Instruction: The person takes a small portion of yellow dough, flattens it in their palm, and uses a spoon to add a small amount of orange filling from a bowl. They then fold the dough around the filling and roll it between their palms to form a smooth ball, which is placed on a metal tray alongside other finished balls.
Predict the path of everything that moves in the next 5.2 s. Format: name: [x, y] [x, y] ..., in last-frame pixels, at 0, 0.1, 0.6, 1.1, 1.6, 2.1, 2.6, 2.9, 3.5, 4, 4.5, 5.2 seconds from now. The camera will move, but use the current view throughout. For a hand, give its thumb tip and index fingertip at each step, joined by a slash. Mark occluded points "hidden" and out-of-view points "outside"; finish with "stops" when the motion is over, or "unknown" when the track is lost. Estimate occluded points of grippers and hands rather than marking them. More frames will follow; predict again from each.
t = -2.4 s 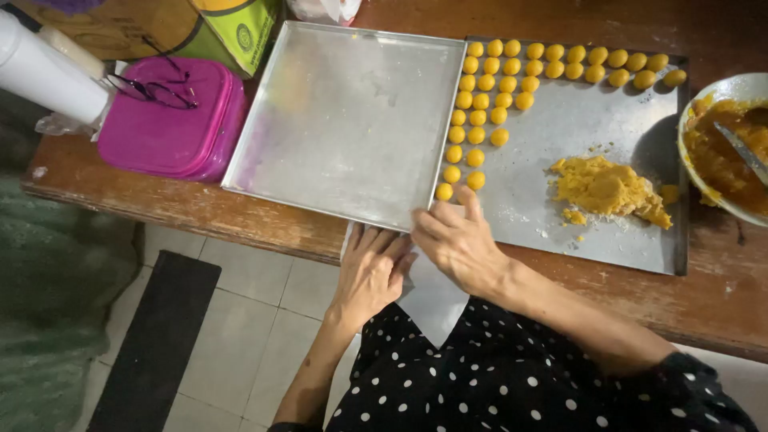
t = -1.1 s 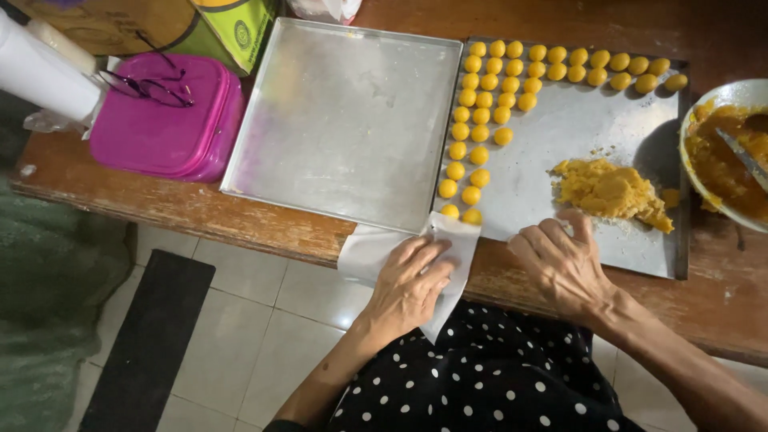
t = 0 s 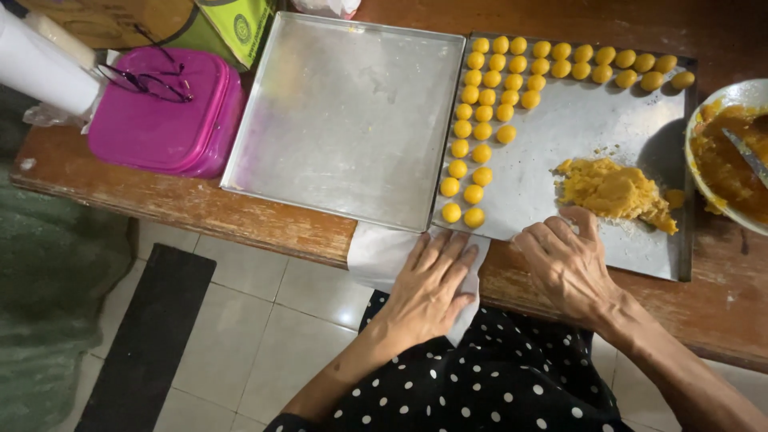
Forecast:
small piece of yellow dough: hidden hidden hidden hidden hidden hidden hidden hidden [626, 173] [598, 160] [600, 161] [611, 158]
left hand: [476, 295]/[476, 249] [474, 304]/[478, 260] [489, 311]/[495, 266] [504, 208]/[519, 202] [592, 146]/[604, 151] [598, 171]/[612, 170] [652, 190]/[642, 154] [610, 203]/[617, 183] [629, 164]/[651, 151] [602, 155]/[617, 141] [601, 151]/[620, 138] [616, 163]/[635, 144]
right hand: [519, 248]/[525, 247] [518, 246]/[527, 246] [526, 242]/[522, 248] [519, 246]/[522, 249] [619, 206]/[607, 183] [630, 190]/[619, 184] [651, 183]/[650, 165] [637, 186]/[640, 164] [629, 184]/[640, 162] [632, 190]/[632, 177] [654, 182]/[639, 180] [632, 170]/[659, 135]

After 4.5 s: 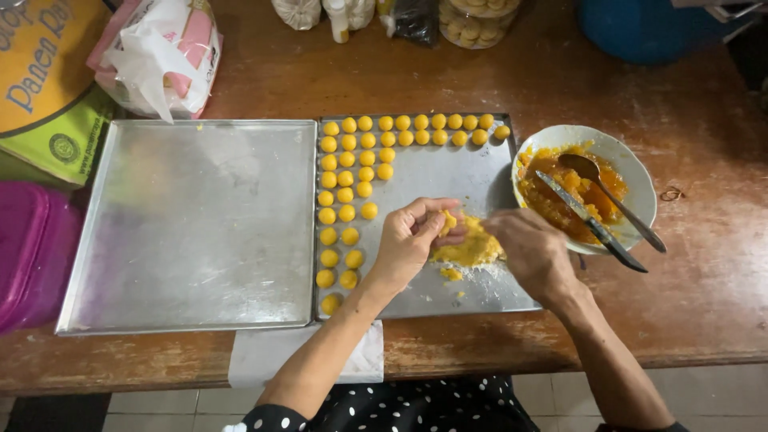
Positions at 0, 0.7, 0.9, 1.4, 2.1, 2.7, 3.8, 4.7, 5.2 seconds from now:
small piece of yellow dough: [446, 222] [454, 219] [462, 216] [461, 217] [464, 214] [474, 216] [473, 217] [478, 223] [477, 227]
black-handled knife: [589, 222] [589, 222] [589, 222] [589, 222] [589, 222] [589, 222] [603, 212] [593, 232] [593, 248]
left hand: [444, 214]/[457, 200] [462, 219]/[471, 201] [465, 221]/[479, 191] [475, 229]/[482, 191] [456, 218]/[470, 182] [463, 229]/[470, 191] [476, 218]/[485, 204] [480, 224]/[490, 213] [484, 228]/[489, 218]
right hand: [494, 231]/[483, 231] [469, 230]/[478, 198] [468, 218]/[474, 207] [469, 217]/[475, 207] [468, 213]/[467, 198] [480, 211]/[480, 206] [634, 226]/[612, 208] [602, 240]/[601, 239] [625, 260]/[613, 262]

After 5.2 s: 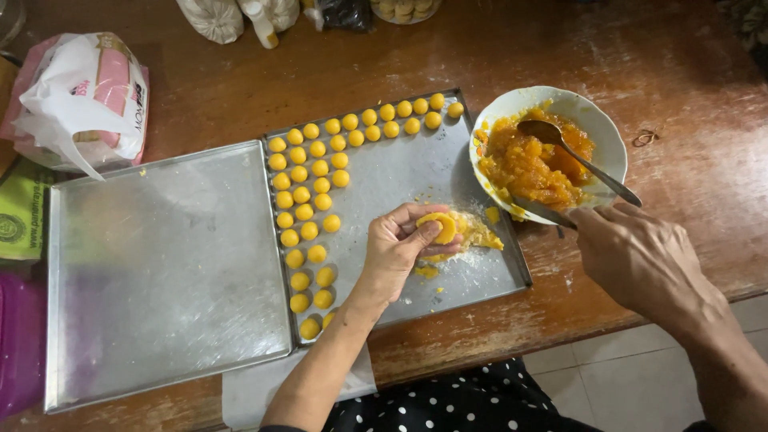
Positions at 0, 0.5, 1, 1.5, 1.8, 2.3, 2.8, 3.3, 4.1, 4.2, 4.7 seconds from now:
small piece of yellow dough: [437, 227] [435, 218] [433, 213] [434, 214] [435, 213] [435, 212] [435, 213] [429, 209] [428, 203] [424, 202] [437, 220]
black-handled knife: [564, 221] [542, 219] [553, 216] [561, 205] [565, 221] [550, 220] [551, 220] [533, 230] [497, 225] [528, 212] [529, 195]
left hand: [443, 227]/[448, 214] [433, 222]/[442, 201] [423, 216]/[436, 196] [425, 217]/[437, 197] [427, 217]/[437, 196] [427, 216]/[437, 195] [427, 219]/[438, 196] [419, 211]/[431, 192] [421, 213]/[430, 188] [413, 211]/[422, 185] [435, 225]/[439, 197]
right hand: [598, 228]/[586, 233] [580, 224]/[556, 212] [578, 231]/[559, 223] [579, 208]/[566, 213] [589, 229]/[579, 230] [566, 229]/[565, 229] [572, 227]/[558, 218] [564, 238]/[550, 226] [536, 233]/[519, 219] [561, 215]/[546, 210] [485, 231]/[472, 194]

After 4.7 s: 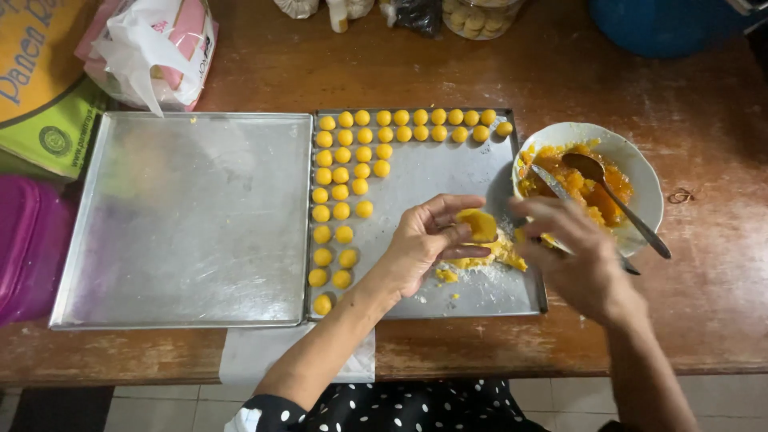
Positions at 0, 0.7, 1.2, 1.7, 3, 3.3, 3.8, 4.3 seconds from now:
small piece of yellow dough: [476, 226] [467, 235] [462, 239] [466, 240] [464, 237] [462, 241] [466, 249] hidden
left hand: [474, 230]/[483, 205] [457, 237]/[467, 216] [459, 234]/[470, 221] [465, 244]/[475, 221] [465, 249]/[472, 222] [462, 244]/[469, 228] [465, 248]/[478, 229] [407, 190]/[464, 173]
right hand: [518, 247]/[517, 209] [471, 244]/[473, 225] [470, 237]/[468, 231] [473, 244]/[472, 229] [474, 249]/[477, 237] [461, 250]/[464, 237] [471, 254]/[470, 243] [440, 248]/[437, 211]

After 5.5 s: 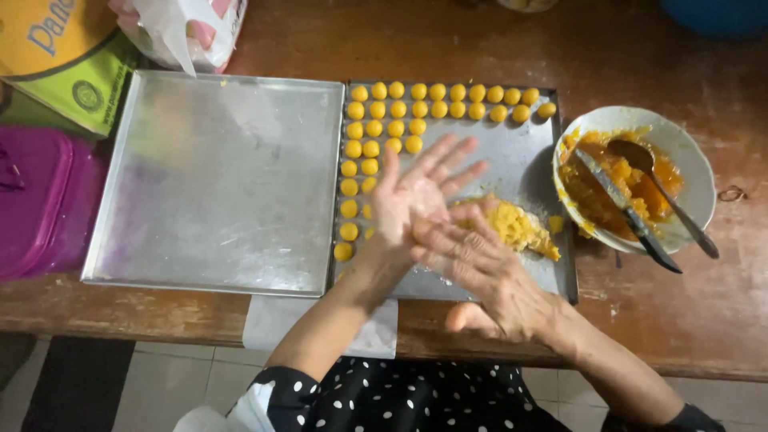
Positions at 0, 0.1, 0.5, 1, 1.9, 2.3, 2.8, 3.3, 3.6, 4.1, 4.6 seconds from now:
small piece of yellow dough: [430, 235] [430, 236] [430, 240] [470, 227] [483, 225] [453, 204] [460, 218] [467, 217] [472, 219] [470, 223] [479, 220]
left hand: [387, 143]/[457, 127] [403, 157]/[481, 150] [388, 151]/[446, 139] [465, 209]/[481, 204] [475, 224]/[487, 210] [443, 201]/[458, 184] [459, 216]/[470, 196] [457, 213]/[474, 203] [470, 226]/[478, 200] [475, 229]/[482, 204] [466, 216]/[488, 200]
right hand: [447, 334]/[412, 249] [434, 295]/[414, 208] [490, 285]/[435, 247] [456, 250]/[471, 195] [467, 245]/[471, 204] [502, 215]/[502, 203] [497, 228]/[499, 225] [510, 220]/[504, 218] [514, 223]/[512, 211] [480, 233]/[478, 218] [474, 230]/[472, 203]

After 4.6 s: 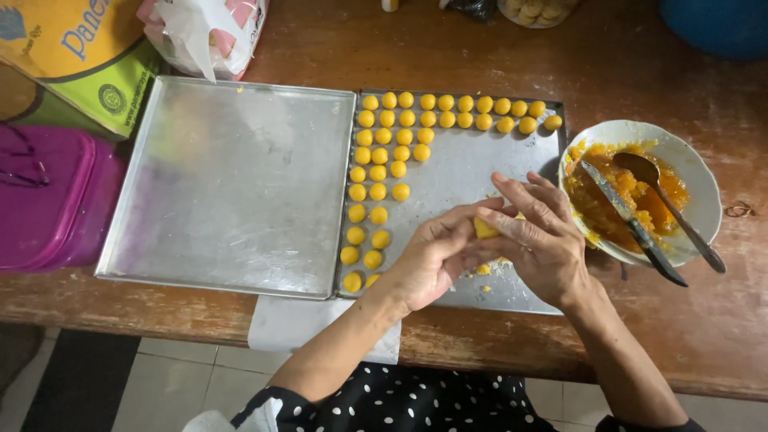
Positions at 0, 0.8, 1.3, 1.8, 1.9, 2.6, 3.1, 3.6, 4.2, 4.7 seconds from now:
small piece of yellow dough: [486, 227] [450, 230] [445, 238] [438, 243] [420, 255] [461, 248] [485, 245] [490, 246] [495, 248] [496, 248]
left hand: [473, 223]/[495, 207] [408, 172]/[482, 166] [413, 175]/[489, 172] [414, 180]/[485, 182] [393, 175]/[453, 160] [426, 194]/[489, 190] [474, 240]/[492, 228] [484, 243]/[501, 224] [494, 251]/[507, 232] [494, 258]/[506, 231]
right hand: [480, 236]/[479, 209] [457, 284]/[447, 211] [450, 283]/[442, 220] [442, 285]/[435, 227] [444, 346]/[417, 273] [451, 264]/[445, 222] [463, 272]/[475, 222] [483, 281]/[496, 206] [492, 264]/[489, 240] [494, 263]/[490, 239]

